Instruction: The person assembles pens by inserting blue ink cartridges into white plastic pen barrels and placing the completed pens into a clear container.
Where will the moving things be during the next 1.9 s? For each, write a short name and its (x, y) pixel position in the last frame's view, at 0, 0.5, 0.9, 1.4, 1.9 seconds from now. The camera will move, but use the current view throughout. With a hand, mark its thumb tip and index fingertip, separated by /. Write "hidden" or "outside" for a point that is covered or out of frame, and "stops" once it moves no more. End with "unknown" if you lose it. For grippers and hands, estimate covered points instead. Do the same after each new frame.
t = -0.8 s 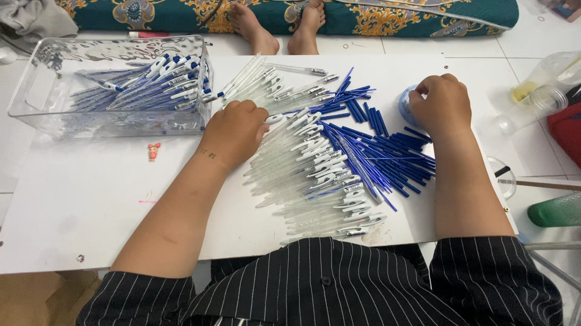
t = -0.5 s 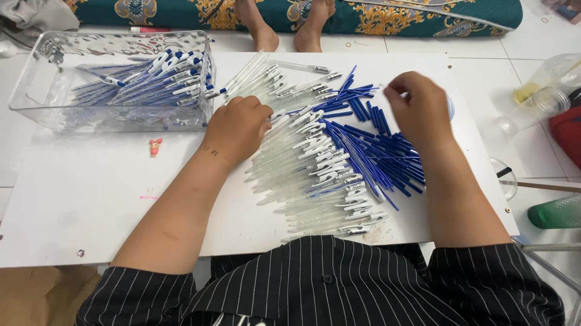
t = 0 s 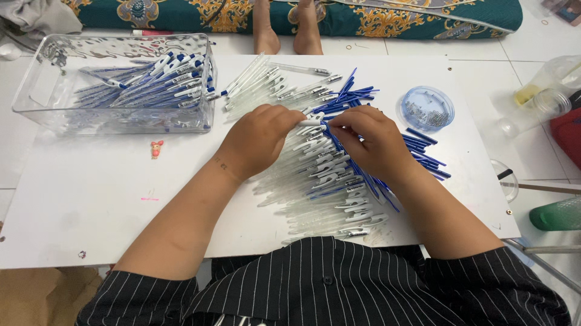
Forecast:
clear pen barrel with white clip: (306, 122) (307, 124) (313, 127) (263, 81) hidden
left hand: (287, 124)/(303, 118) (290, 124)/(304, 119) (298, 127)/(308, 122) (251, 88)/(260, 87) (274, 105)/(279, 107)
right hand: (336, 125)/(330, 120) (337, 122)/(331, 118) (333, 125)/(325, 114) (378, 110)/(376, 101) (377, 148)/(371, 140)

